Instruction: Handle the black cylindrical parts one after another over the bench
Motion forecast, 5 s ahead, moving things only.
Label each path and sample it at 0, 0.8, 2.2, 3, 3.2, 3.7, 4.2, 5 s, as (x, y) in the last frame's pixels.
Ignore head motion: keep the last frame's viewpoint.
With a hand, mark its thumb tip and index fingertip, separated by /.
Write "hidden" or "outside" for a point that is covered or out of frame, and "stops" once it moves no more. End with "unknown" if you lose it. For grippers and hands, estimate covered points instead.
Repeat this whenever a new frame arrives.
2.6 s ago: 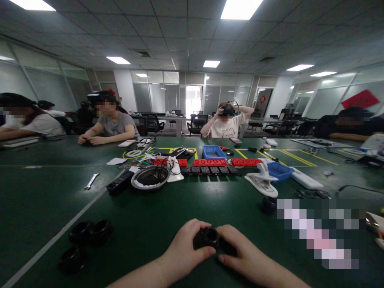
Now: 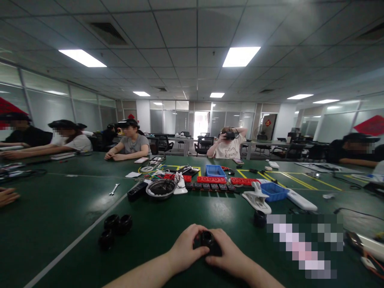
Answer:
black cylindrical threaded part: (207, 239) (205, 242) (202, 232) (198, 227) stops
left hand: (205, 249)/(208, 233) (205, 254)/(207, 232) (203, 242)/(202, 226) (198, 234)/(198, 224) (198, 234)/(202, 221) (199, 233)/(200, 222) (199, 237)/(199, 226) (200, 235)/(197, 224)
right hand: (209, 261)/(203, 234) (211, 262)/(202, 243) (201, 249)/(203, 236) (194, 241)/(201, 230) (202, 248)/(198, 231) (194, 242)/(200, 228) (196, 247)/(202, 234) (195, 242)/(201, 231)

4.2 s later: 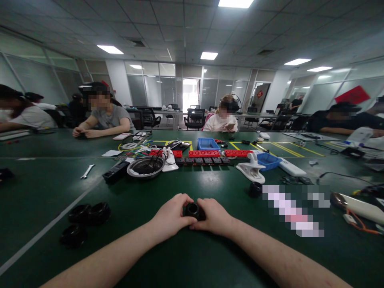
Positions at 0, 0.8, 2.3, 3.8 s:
right hand: (191, 229)/(197, 213) (190, 223)/(196, 210) (195, 232)/(190, 209) (200, 230)/(190, 205)

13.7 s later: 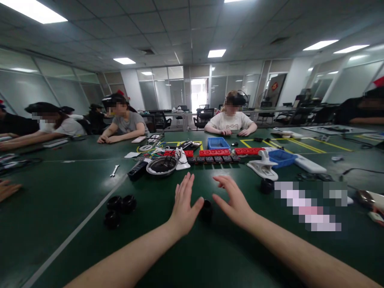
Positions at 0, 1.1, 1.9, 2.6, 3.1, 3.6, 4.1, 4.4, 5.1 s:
left hand: (203, 201)/(194, 179) (208, 215)/(208, 198) (209, 213)/(205, 205) (207, 220)/(209, 206) (205, 220)/(210, 205) (206, 219)/(206, 206) (204, 224)/(208, 209) (207, 225)/(207, 212) (210, 228)/(206, 213)

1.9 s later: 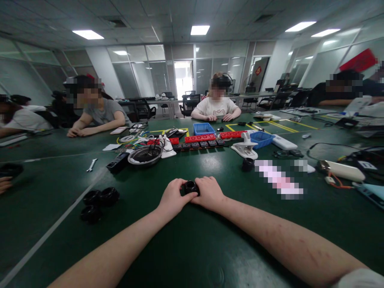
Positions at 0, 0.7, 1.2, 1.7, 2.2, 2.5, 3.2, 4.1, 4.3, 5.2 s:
black cylindrical threaded part: (190, 188) (191, 192) (190, 193) (188, 191) (189, 195) stops
left hand: (194, 193)/(190, 187) (192, 199)/(193, 187) (189, 200)/(194, 186) (191, 199)/(190, 187) (189, 203)/(193, 190) (191, 204)/(192, 192) (194, 206)/(191, 193) (191, 196)/(184, 174) (172, 172)/(177, 177) (281, 257)/(273, 213)
right hand: (190, 199)/(194, 190) (195, 204)/(195, 196) (195, 207)/(191, 194) (189, 205)/(194, 194) (196, 207)/(194, 198) (191, 209)/(195, 196) (191, 211)/(195, 197) (193, 211)/(195, 193) (197, 184)/(202, 187) (204, 174)/(205, 168)

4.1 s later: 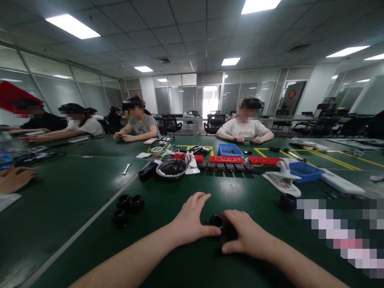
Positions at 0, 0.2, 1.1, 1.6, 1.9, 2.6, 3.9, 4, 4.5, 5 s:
left hand: (219, 227)/(212, 198) (199, 194)/(203, 200) outside (332, 287)/(317, 281) unknown
right hand: (219, 248)/(221, 224) (227, 214)/(231, 219) (232, 203)/(233, 195) (236, 204)/(238, 198) (242, 203)/(244, 198) (239, 207)/(241, 201) (231, 195)/(230, 187) (233, 194)/(232, 205) (230, 236)/(215, 209) (216, 239)/(220, 227)

